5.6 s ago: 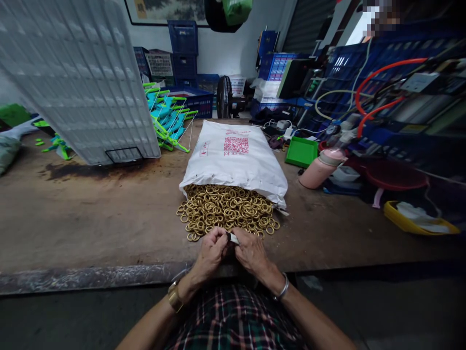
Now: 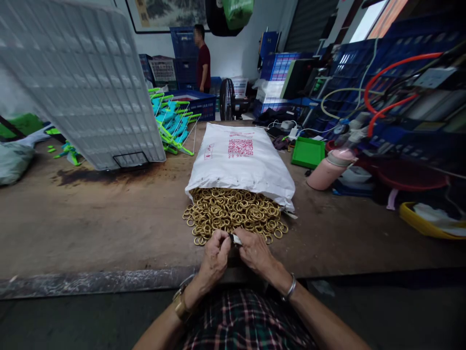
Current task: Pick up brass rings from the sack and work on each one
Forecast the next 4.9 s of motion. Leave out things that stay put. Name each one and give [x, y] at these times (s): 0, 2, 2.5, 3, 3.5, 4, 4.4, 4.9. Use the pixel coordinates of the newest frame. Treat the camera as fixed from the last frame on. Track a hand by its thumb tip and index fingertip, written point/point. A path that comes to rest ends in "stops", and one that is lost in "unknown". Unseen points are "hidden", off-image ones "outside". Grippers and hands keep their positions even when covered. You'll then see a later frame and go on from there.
small silver trimming blade: [236, 239] [246, 219] [242, 226] [243, 225] [244, 223] [251, 222] [250, 226] [250, 229]
handful of brass rings: hidden hidden hidden hidden hidden [238, 234] [238, 238] [237, 243]
left hand: [229, 238]/[230, 245] [226, 229]/[226, 234] [230, 222]/[229, 226] [229, 226]/[231, 231] [234, 232]/[236, 236] [237, 235]/[240, 238] [241, 235]/[240, 241] [241, 238]/[240, 244]
right hand: [246, 246]/[235, 243] [237, 215]/[236, 220] [232, 222]/[229, 228] [235, 222]/[231, 223] [237, 223]/[241, 231] [238, 223]/[243, 228] [240, 226]/[244, 235] [238, 228]/[239, 238]

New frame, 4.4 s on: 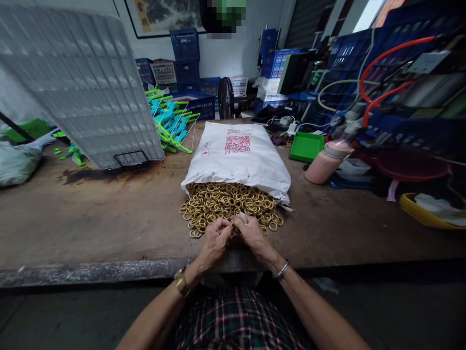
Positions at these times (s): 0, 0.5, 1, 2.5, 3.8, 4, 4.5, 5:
small silver trimming blade: [243, 218] [242, 220] [240, 222] [233, 225] [231, 225] [228, 233] [224, 234] [233, 226]
handful of brass rings: [230, 228] [229, 233] [229, 233] [211, 244] [214, 245] [213, 243] [213, 242] [195, 251]
left hand: [233, 225]/[232, 231] [231, 227]/[231, 233] [229, 226]/[228, 235] [217, 228]/[214, 234] [216, 231]/[216, 236] [215, 229]/[215, 235] [215, 229]/[214, 236] [198, 234]/[198, 242]
right hand: [232, 217]/[237, 226] [230, 218]/[232, 228] [232, 221]/[232, 229] [223, 224]/[222, 231] [222, 223]/[223, 232] [225, 231]/[224, 237] [228, 239]/[221, 239] [235, 229]/[230, 231]

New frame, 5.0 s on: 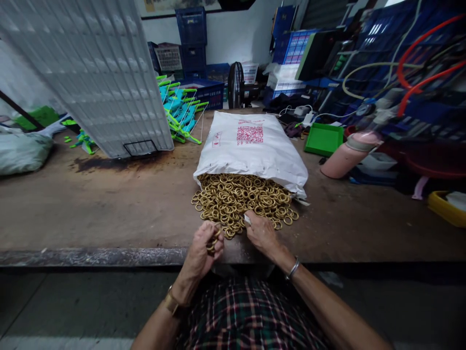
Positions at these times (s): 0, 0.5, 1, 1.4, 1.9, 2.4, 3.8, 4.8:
small silver trimming blade: [247, 219] [238, 230] [252, 216] [252, 216] [246, 219] [246, 219] [230, 219] [249, 207]
handful of brass rings: [213, 242] [209, 242] [219, 238] [235, 229] [234, 231] [233, 232] [215, 242] [237, 217]
left hand: [216, 226]/[215, 233] [211, 227]/[214, 225] [225, 224]/[223, 223] [235, 218]/[236, 222] [236, 223]/[236, 229] [237, 222]/[234, 230] [218, 224]/[221, 227] [237, 220]/[239, 214]
right hand: [249, 222]/[244, 223] [243, 234]/[236, 230] [241, 216]/[240, 220] [238, 216]/[238, 219] [235, 218]/[237, 226] [234, 219]/[235, 227] [237, 222]/[229, 216] [240, 211]/[237, 210]

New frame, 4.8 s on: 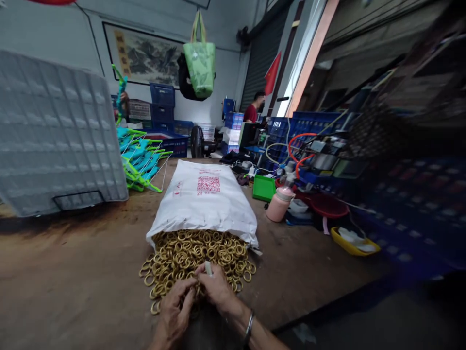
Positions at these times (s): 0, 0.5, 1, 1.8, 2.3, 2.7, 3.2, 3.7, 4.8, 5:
small silver trimming blade: [208, 268] [208, 269] [207, 271] [199, 274] [201, 283] [196, 288] [199, 271] [195, 282] [189, 294] [194, 283]
handful of brass rings: [194, 287] [193, 286] [186, 303] [187, 306] [183, 308] [185, 309] [182, 313] [165, 324] [166, 331] [168, 328]
left hand: [195, 291]/[197, 283] [194, 281]/[198, 282] [185, 278]/[186, 278] [187, 285]/[188, 292] [184, 288]/[184, 296] [185, 290]/[184, 299] [180, 298]/[179, 309] [173, 290]/[173, 300] [175, 296]/[176, 302] [176, 296]/[177, 303]
right hand: [199, 276]/[195, 276] [199, 273]/[196, 277] [195, 272]/[198, 282] [188, 277]/[194, 286] [195, 283]/[194, 292] [202, 295]/[193, 294] [197, 275]/[194, 282] [183, 285]/[181, 294] [188, 294]/[184, 302] [183, 285]/[185, 300]

